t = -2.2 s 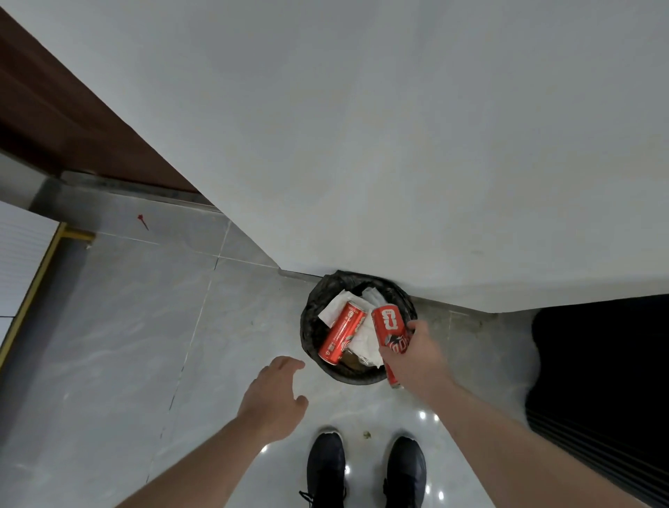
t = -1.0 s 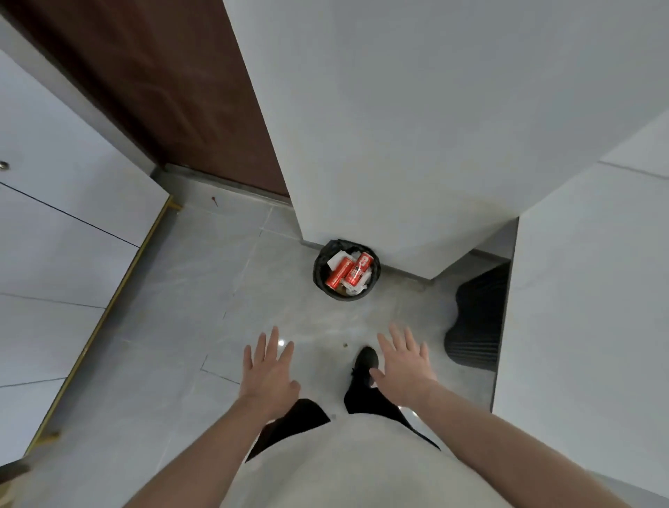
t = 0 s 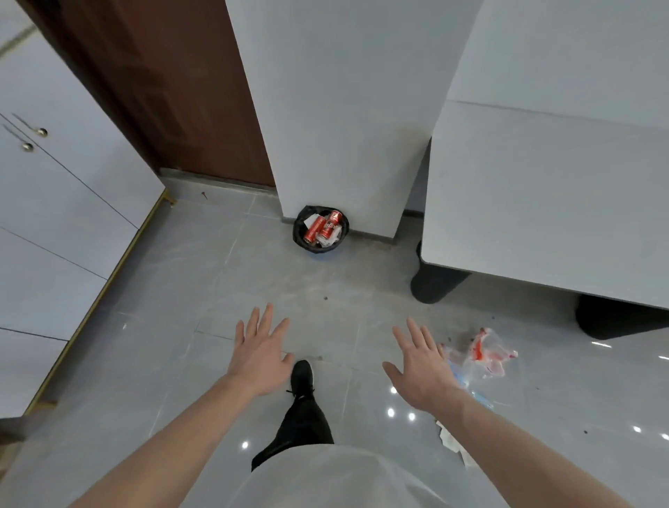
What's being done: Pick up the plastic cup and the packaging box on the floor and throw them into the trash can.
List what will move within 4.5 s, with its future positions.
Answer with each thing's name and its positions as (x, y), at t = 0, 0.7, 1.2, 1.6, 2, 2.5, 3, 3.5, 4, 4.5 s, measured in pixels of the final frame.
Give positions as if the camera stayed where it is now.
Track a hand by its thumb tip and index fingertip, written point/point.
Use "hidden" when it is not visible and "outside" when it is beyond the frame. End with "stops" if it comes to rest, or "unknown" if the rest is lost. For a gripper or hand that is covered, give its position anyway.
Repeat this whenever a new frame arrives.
clear plastic cup with blue print: (480, 399) (480, 399) (480, 399) (480, 399) (480, 399) (480, 399) (480, 399) (480, 410) (496, 413) (505, 419)
yellow snack wrapper: hidden (485, 427) (485, 427) (485, 427) (485, 427) (485, 427) (485, 427) (485, 427) (496, 433) (512, 437)
white and purple packaging box with tissue and film: (455, 440) (455, 440) (455, 440) (455, 440) (455, 440) (455, 440) (455, 440) (455, 422) (463, 437) (475, 448)
left hand: (292, 349)/(285, 311) (431, 475)/(426, 422) outside/(507, 482) outside outside (528, 474)/(501, 452) (474, 447)/(444, 412) (465, 440)/(449, 415) (458, 447)/(446, 427) (483, 462)/(487, 466)
right hand: (386, 358)/(398, 322) outside/(562, 496) outside outside outside/(668, 466) (566, 433)/(550, 406) (482, 423)/(479, 390) (483, 424)/(481, 399) (494, 425)/(495, 402) (508, 435)/(501, 411)

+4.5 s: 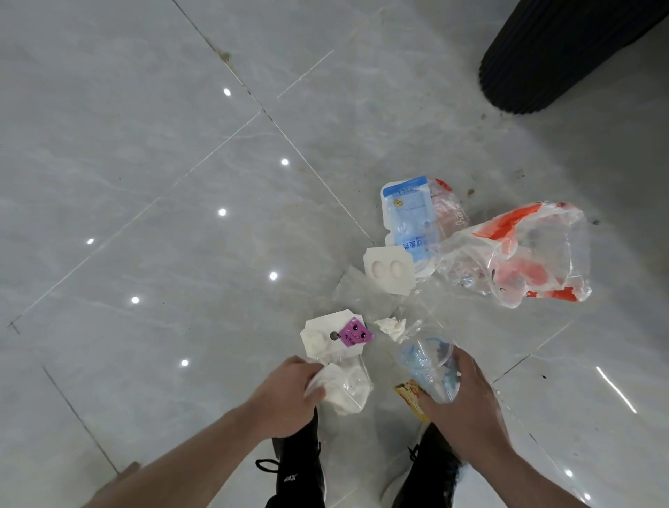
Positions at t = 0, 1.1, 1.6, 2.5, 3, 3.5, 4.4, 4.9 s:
clear plastic cup with blue print: (431, 364) (403, 356) outside hidden hidden hidden hidden hidden
yellow snack wrapper: (414, 399) (392, 408) hidden hidden hidden hidden hidden hidden
white and purple packaging box with tissue and film: (339, 356) (298, 385) outside hidden hidden hidden hidden hidden
left hand: (322, 383)/(323, 393) (265, 390)/(272, 377) outside unknown
right hand: (409, 390)/(440, 349) (396, 389)/(412, 348) unknown

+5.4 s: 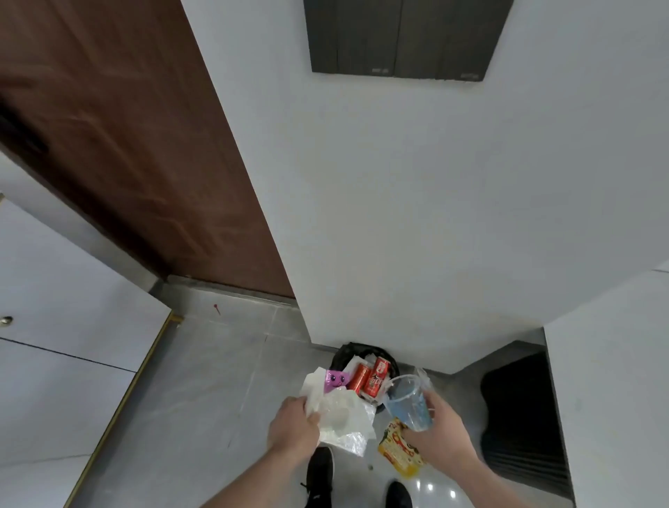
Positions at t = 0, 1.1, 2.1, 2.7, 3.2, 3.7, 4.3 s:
clear plastic cup with blue print: (409, 403) (363, 359) (347, 376) (350, 384) (359, 378) (351, 387) (349, 391)
yellow snack wrapper: (400, 449) (356, 362) (351, 371) (351, 371) (351, 371) (351, 371) (356, 409)
white and purple packaging box with tissue and film: (340, 410) (347, 361) (351, 364) stops
left hand: (316, 412)/(314, 410) (348, 370)/(337, 357) (338, 383)/(331, 373) (349, 392)/(337, 379) (352, 375)/(352, 366) (342, 396)/(339, 378) (335, 399)/(339, 396)
right hand: (400, 436)/(409, 401) (364, 374)/(371, 355) (368, 389)/(373, 371) (373, 408)/(378, 389) (377, 419)/(381, 401) (371, 432)/(378, 417) (377, 442)/(375, 438)

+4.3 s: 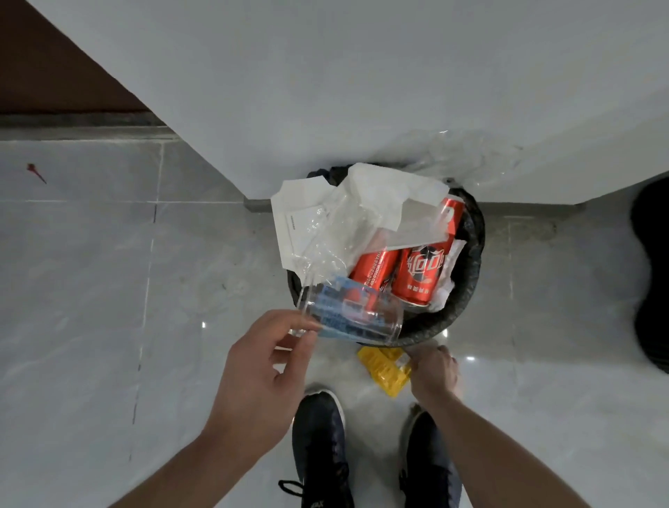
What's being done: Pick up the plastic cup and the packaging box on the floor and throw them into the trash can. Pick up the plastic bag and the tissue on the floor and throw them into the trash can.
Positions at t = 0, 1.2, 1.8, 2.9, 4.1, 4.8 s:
clear plastic cup with blue print: (350, 311) (317, 258) (308, 286) (343, 280) stops
yellow snack wrapper: (385, 369) (569, 339) (392, 237) (392, 293) stops
left hand: (308, 334)/(320, 326) (326, 258)/(279, 197) (289, 267)/(276, 259) outside/(278, 339) unknown
right hand: (423, 365)/(417, 356) (532, 387)/(540, 394) (427, 280)/(444, 264) outside/(649, 354) unknown

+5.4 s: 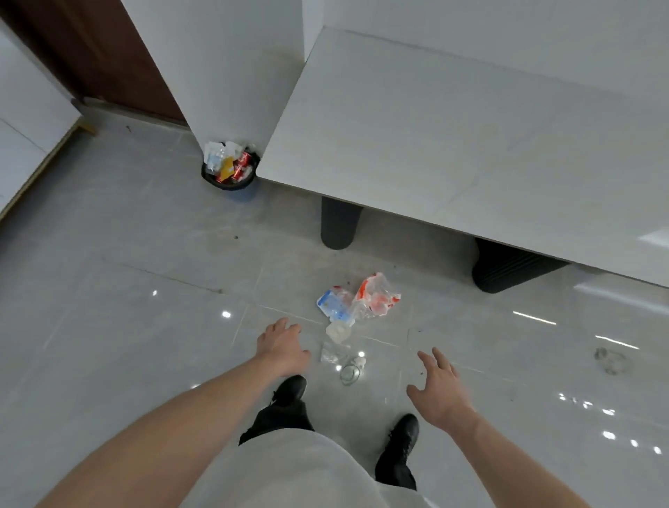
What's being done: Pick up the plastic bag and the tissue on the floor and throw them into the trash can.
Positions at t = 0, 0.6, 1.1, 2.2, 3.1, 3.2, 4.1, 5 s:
clear plastic bag with red print: (375, 296) (375, 296) (375, 296) (383, 316) (379, 329) (376, 334) (374, 341) (326, 327)
white plastic container with green-ringed wrapper: (339, 331) (339, 331) (339, 331) (339, 331) (331, 320) (331, 320) (322, 340) (227, 348)
left hand: (307, 351)/(298, 326) (334, 410)/(317, 390) (340, 363)/(323, 348) (336, 355)/(333, 347) (327, 322)/(312, 314) (327, 322)/(317, 320) (318, 346)/(315, 355) (225, 363)/(220, 384)
right hand: (411, 385)/(424, 350) (417, 355)/(414, 327) (377, 317)/(386, 292) (379, 317)/(373, 305) (361, 324)/(352, 297) (359, 323)/(358, 301) (370, 312)/(372, 308) (337, 278)/(343, 279)

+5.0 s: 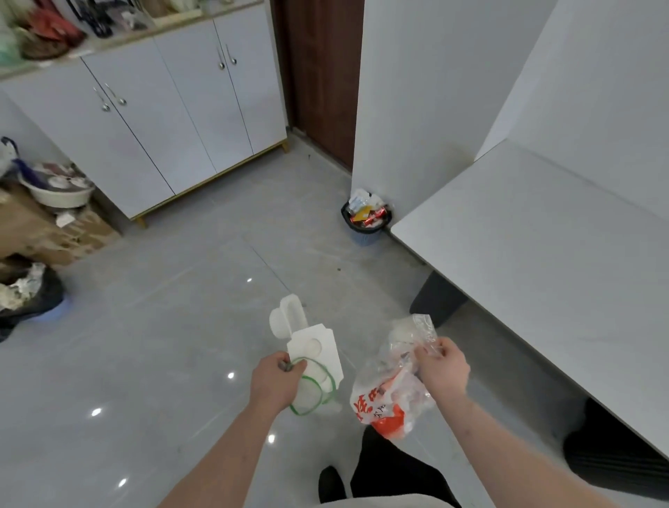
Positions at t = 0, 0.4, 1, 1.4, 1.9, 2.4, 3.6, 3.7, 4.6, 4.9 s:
clear plastic bag with red print: (392, 385) (377, 300) (332, 203) (344, 172) (365, 157) (375, 183) (381, 220) (380, 221) (376, 209) (377, 210)
white plastic container with green-ringed wrapper: (310, 351) (312, 266) (273, 177) (299, 138) (333, 128) (357, 167) (365, 203) (364, 206) (360, 196) (360, 193)
left hand: (302, 362)/(292, 375) (304, 275)/(293, 283) (266, 187)/(257, 193) (293, 146)/(287, 148) (327, 132)/(322, 134) (353, 169)/(353, 169) (361, 203)/(361, 204) (361, 206)/(360, 207) (353, 202)/(349, 193) (348, 196)/(349, 189)
right hand: (423, 348)/(428, 353) (402, 269)/(406, 273) (352, 174)/(352, 173) (365, 150)/(364, 150) (382, 141)/(382, 141) (387, 174)/(387, 174) (374, 209)/(372, 207) (374, 211)/(371, 209) (374, 212)/(379, 206) (374, 208)/(379, 202)

